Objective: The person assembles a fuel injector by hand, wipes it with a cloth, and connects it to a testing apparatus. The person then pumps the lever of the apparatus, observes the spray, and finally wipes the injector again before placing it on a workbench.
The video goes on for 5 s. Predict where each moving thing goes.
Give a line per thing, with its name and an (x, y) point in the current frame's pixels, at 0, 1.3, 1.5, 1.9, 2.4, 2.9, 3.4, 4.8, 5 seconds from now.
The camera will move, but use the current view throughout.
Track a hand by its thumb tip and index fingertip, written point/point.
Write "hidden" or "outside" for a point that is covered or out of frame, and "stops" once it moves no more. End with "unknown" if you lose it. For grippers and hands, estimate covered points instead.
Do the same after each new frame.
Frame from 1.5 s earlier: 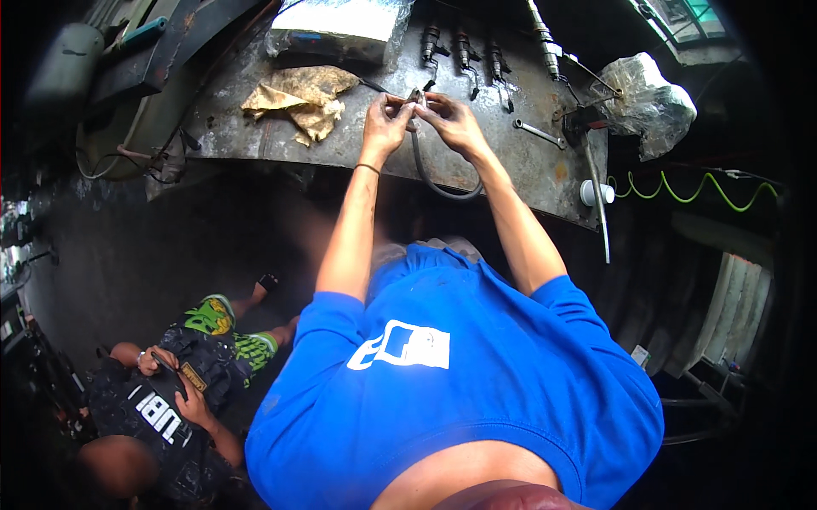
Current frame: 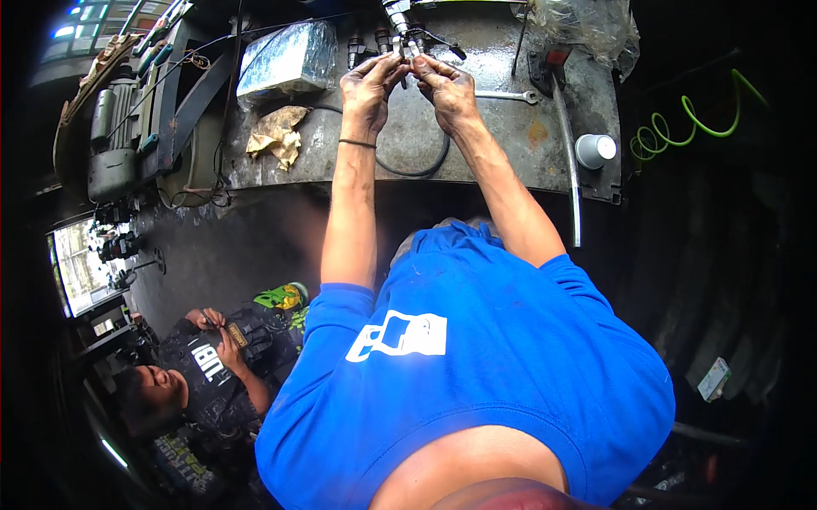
black test cable with clips: (406, 173) (404, 163) (404, 162) (408, 162) (394, 161) stops
metal pump lever: (571, 159) (571, 159) (571, 159) (571, 159) (571, 159) (571, 159) (571, 159) (564, 138) (573, 128)
left hand: (389, 59)/(395, 55) (383, 52)/(389, 52) (381, 51)/(388, 51) (382, 44)/(390, 52) (303, 117)/(299, 114) (278, 105)/(273, 98) (280, 105)/(276, 95) (305, 158)/(287, 158) (295, 159)/(277, 185)
right hand: (417, 62)/(415, 57) (432, 53)/(423, 56) (436, 54)/(425, 58) (455, 70)/(441, 74) (471, 182)/(469, 177) (546, 261)/(543, 259) (531, 290)/(525, 289) (563, 193)/(580, 206) (585, 182)/(598, 195)

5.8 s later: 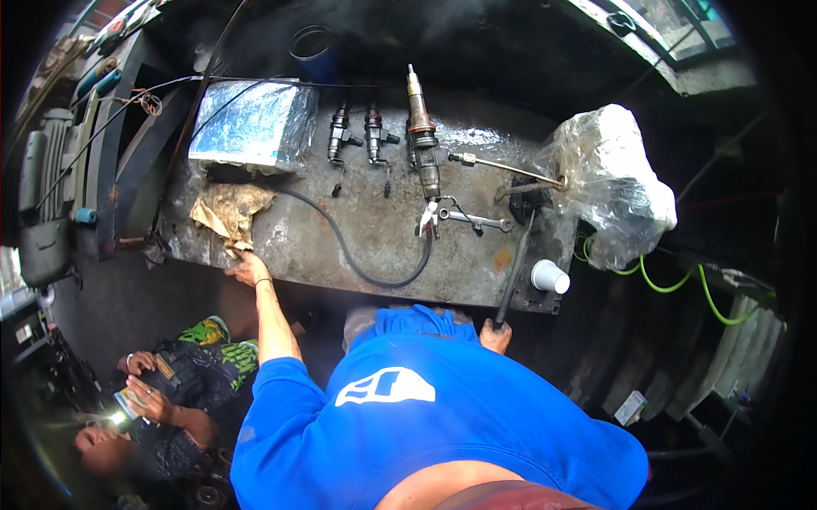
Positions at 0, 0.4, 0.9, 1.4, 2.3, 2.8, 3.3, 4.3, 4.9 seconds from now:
metal pump lever: (514, 270) (542, 275) (529, 270) (528, 272) (520, 271) (552, 284) (530, 286) (529, 292) (530, 293)
left hand: (239, 249)/(232, 274) (241, 240)/(233, 264) (239, 244)/(229, 271) (242, 240)/(233, 264) (241, 244)/(232, 267) (239, 242)/(229, 270) (419, 210)/(425, 204) (415, 204)/(420, 204) (419, 199)/(424, 200)
right hand: (497, 323)/(501, 329) (531, 334)/(533, 341) (513, 330)/(514, 342) (509, 328)/(509, 336) (495, 322)/(497, 331) (552, 325)/(559, 338) (515, 318)/(518, 329) stops

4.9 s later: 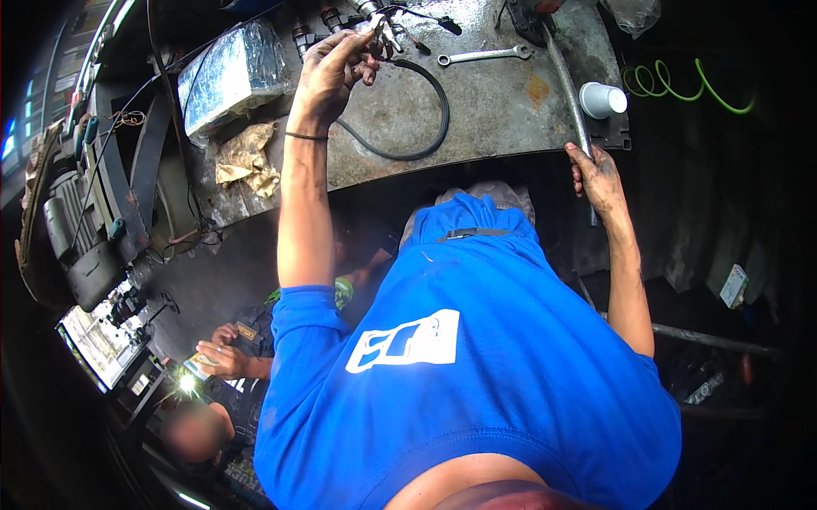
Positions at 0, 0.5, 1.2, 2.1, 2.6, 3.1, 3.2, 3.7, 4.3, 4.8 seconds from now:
metal pump lever: (574, 110) (573, 108) (574, 108) (570, 106) (588, 90) (581, 91) (580, 99) (575, 89) (574, 103) (577, 102)
left hand: (360, 37)/(374, 38) (357, 37)/(369, 43) (349, 27)/(367, 43) (296, 177)/(301, 206) (300, 173)/(305, 200) (300, 176)/(308, 191) (299, 178)/(308, 193) (296, 176)/(307, 191) (369, 30)/(366, 33) (348, 38)/(355, 47)
right hand: (568, 145)/(575, 164) (569, 143)/(576, 163) (569, 144)/(576, 165) (567, 173)/(575, 181) (602, 162)/(611, 170) (592, 166)/(603, 177) (587, 168)/(596, 177) (587, 161)/(596, 176) (574, 158)/(577, 169) (571, 155)/(575, 165)

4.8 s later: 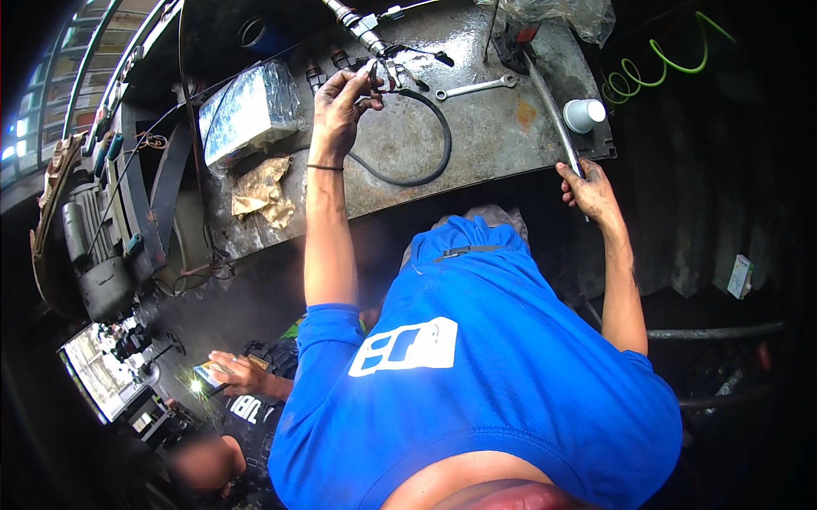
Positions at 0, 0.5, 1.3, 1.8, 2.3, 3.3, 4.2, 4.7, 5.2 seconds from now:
metal pump lever: (558, 117) (556, 119) (556, 119) (558, 120) (561, 113) (571, 95) (561, 113) (558, 110) (558, 126)
left hand: (360, 75)/(366, 82) (372, 72)/(371, 81) (369, 61)/(366, 74) (373, 67)/(370, 72) (306, 182)/(303, 202) (309, 206)/(313, 237) (305, 204)/(309, 231) (307, 208)/(317, 227) (303, 211)/(312, 227)
right hand: (559, 165)/(564, 175) (559, 163)/(563, 175) (561, 159)/(564, 175) (563, 169)/(570, 184) (576, 164)/(589, 184) (604, 158)/(607, 166) (572, 180)/(576, 182) (576, 179)/(584, 191) (562, 192)/(568, 200)

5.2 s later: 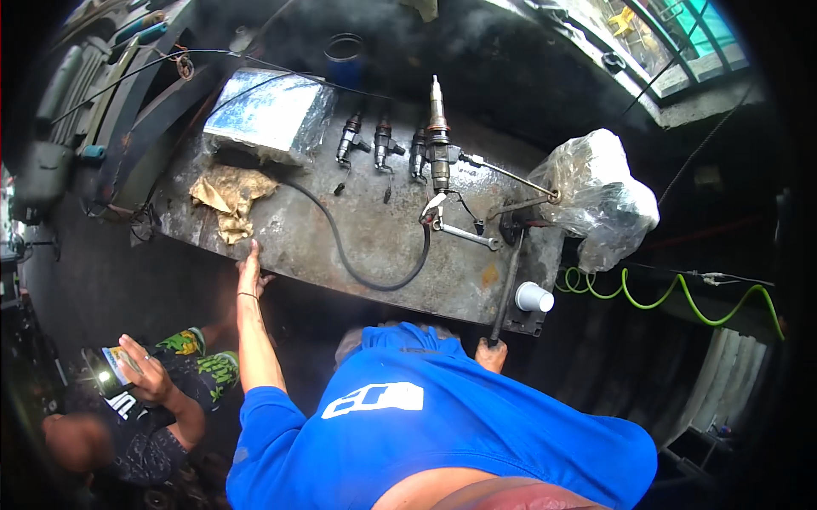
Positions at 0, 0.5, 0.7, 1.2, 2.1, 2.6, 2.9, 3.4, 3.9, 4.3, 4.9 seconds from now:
metal pump lever: (508, 287) (542, 292) (520, 277) (516, 284) (517, 286) (529, 284) (527, 287) (510, 283) (535, 278) (527, 284) (527, 287)
left hand: (253, 242)/(248, 256) (262, 236)/(248, 259) (263, 242)/(256, 254) (226, 270)/(247, 249) (227, 271)/(240, 244) (251, 244)/(249, 231) (245, 248)/(239, 244) (206, 290)/(208, 263) (254, 248)/(233, 254) (251, 175)/(245, 167) (283, 227)/(275, 218)
right hand: (484, 339)/(486, 346) (538, 343)/(541, 349) (506, 344)/(508, 350) (492, 338)/(494, 340) (497, 341)/(500, 345) (520, 341)/(521, 347) (516, 342)/(517, 352) (489, 337)/(491, 340) (535, 334)/(537, 341) (513, 336)/(516, 343) (514, 332)/(518, 337)

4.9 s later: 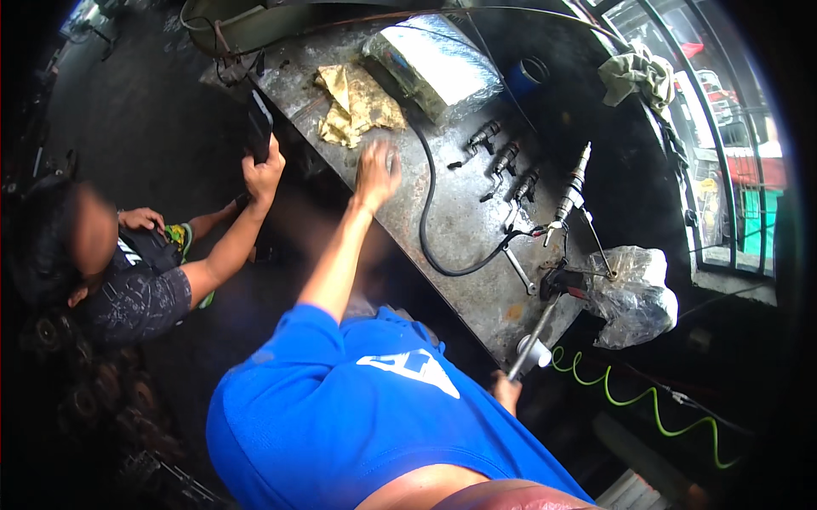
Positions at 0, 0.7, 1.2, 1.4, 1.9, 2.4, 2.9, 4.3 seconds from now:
black test cable with clips: (426, 255) (426, 255) (426, 255) (426, 255) (426, 255) (426, 255) (426, 255) (456, 273)
left hand: (392, 156)/(388, 144) (375, 230)/(376, 195) (390, 223)/(384, 195) (386, 218)/(381, 194) (394, 85)/(396, 74) (400, 89)/(400, 72) (401, 92)/(405, 78) (535, 211)/(528, 219)
right hand: (501, 369)/(499, 375) (479, 370)/(477, 380) (491, 372)/(489, 380) (520, 373)/(516, 384) (506, 375)/(504, 380) (509, 374)/(509, 380) (505, 371)/(505, 378) (536, 237)/(523, 225)

